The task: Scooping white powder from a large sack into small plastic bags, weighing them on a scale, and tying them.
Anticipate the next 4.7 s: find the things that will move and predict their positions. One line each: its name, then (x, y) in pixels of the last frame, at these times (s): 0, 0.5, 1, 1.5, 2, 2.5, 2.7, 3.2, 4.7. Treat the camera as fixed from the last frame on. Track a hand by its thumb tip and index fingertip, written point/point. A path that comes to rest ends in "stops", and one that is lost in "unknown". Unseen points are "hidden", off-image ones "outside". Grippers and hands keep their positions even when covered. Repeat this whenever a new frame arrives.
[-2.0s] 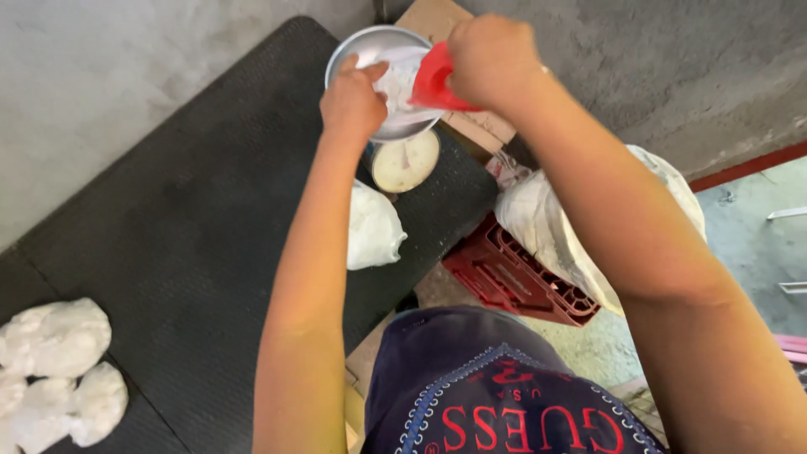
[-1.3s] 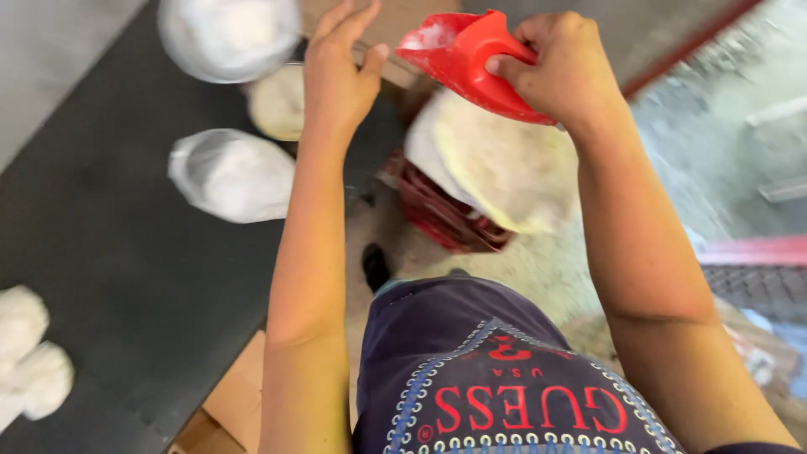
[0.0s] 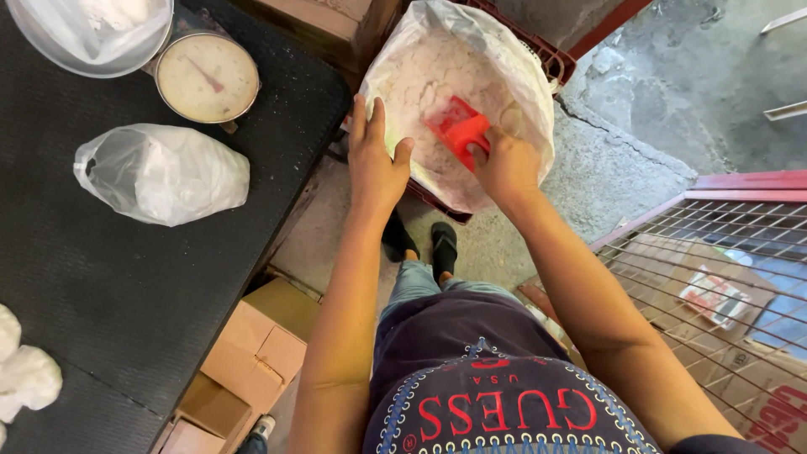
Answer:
red plastic scoop: (462, 130) (438, 118) (445, 140) (408, 140) (140, 32) (70, 17) (52, 2) (227, 54) (463, 145)
left hand: (410, 142)/(376, 98) (410, 149)/(377, 102) (402, 155)/(368, 113) (338, 137)/(297, 97) (116, 90)/(50, 46) (80, 62)/(50, 22) (72, 61)/(42, 26) (171, 85)/(102, 35) (388, 148)/(368, 111)
right hand: (473, 148)/(488, 145) (448, 132)/(463, 130) (464, 159)/(481, 155) (433, 155)/(454, 141) (173, 34)/(195, 10) (92, 9)/outside (79, 5)/outside (253, 56)/(275, 35) (474, 164)/(491, 163)

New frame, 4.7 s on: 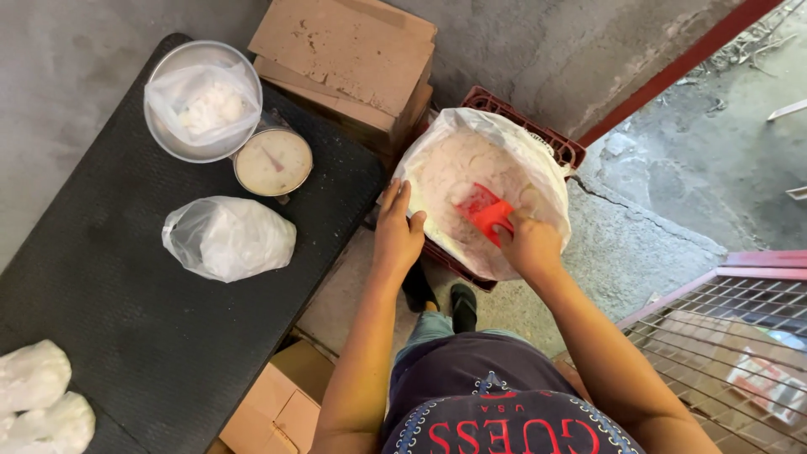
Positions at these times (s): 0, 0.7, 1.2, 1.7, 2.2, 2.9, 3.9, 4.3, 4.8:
red plastic scoop: (487, 212) (457, 201) (464, 206) (434, 211) (237, 133) (201, 101) (488, 175) (505, 221) (460, 215)
left hand: (422, 213)/(407, 183) (421, 218)/(403, 185) (420, 217)/(402, 186) (367, 212)/(339, 182) (220, 169)/(182, 140) (199, 159)/(173, 130) (420, 204)/(401, 171) (447, 237)/(435, 208) (440, 236)/(429, 214)
right hand: (497, 229)/(512, 229) (467, 215)/(481, 213) (480, 222)/(495, 218) (464, 228)/(480, 212) (256, 140)/(273, 122) (216, 107)/(233, 91) (505, 192)/(531, 187) (516, 232)/(530, 225) (468, 225)/(482, 222)

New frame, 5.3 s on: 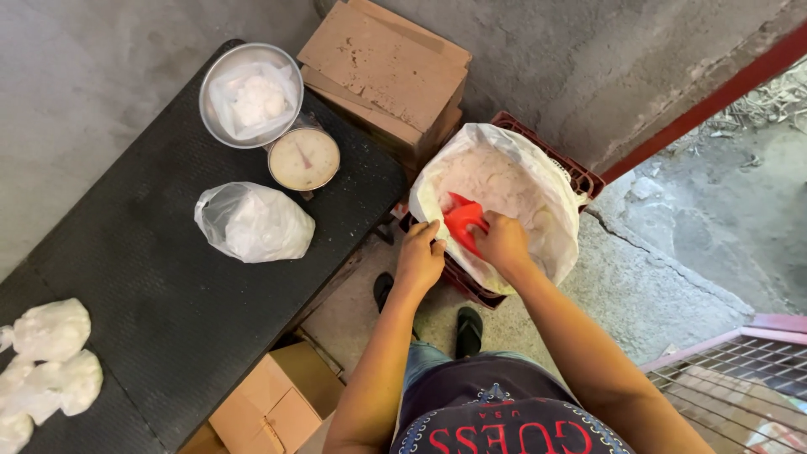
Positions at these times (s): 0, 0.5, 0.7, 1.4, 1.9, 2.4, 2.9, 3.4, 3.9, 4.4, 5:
red plastic scoop: (464, 219) (459, 200) (419, 185) (255, 103) (245, 86) (259, 85) (392, 137) (497, 197) (518, 216) (509, 238) (492, 221)
left hand: (442, 241)/(436, 221) (404, 207)/(392, 182) (369, 200)/(352, 173) (236, 146)/(215, 119) (236, 127)/(227, 107) (235, 126)/(210, 96) (357, 157)/(338, 123) (451, 212)/(439, 179) (456, 230)/(445, 198) (454, 233)/(434, 200) (449, 236)/(430, 204)
right hand: (470, 227)/(482, 224) (480, 216)/(493, 211) (440, 200)/(453, 191) (269, 110)/(284, 99) (263, 86)/(269, 85) (274, 96)/(287, 80) (408, 154)/(425, 143) (510, 214)/(532, 211) (528, 232)/(548, 232) (520, 248)/(534, 242) (500, 236)/(513, 233)

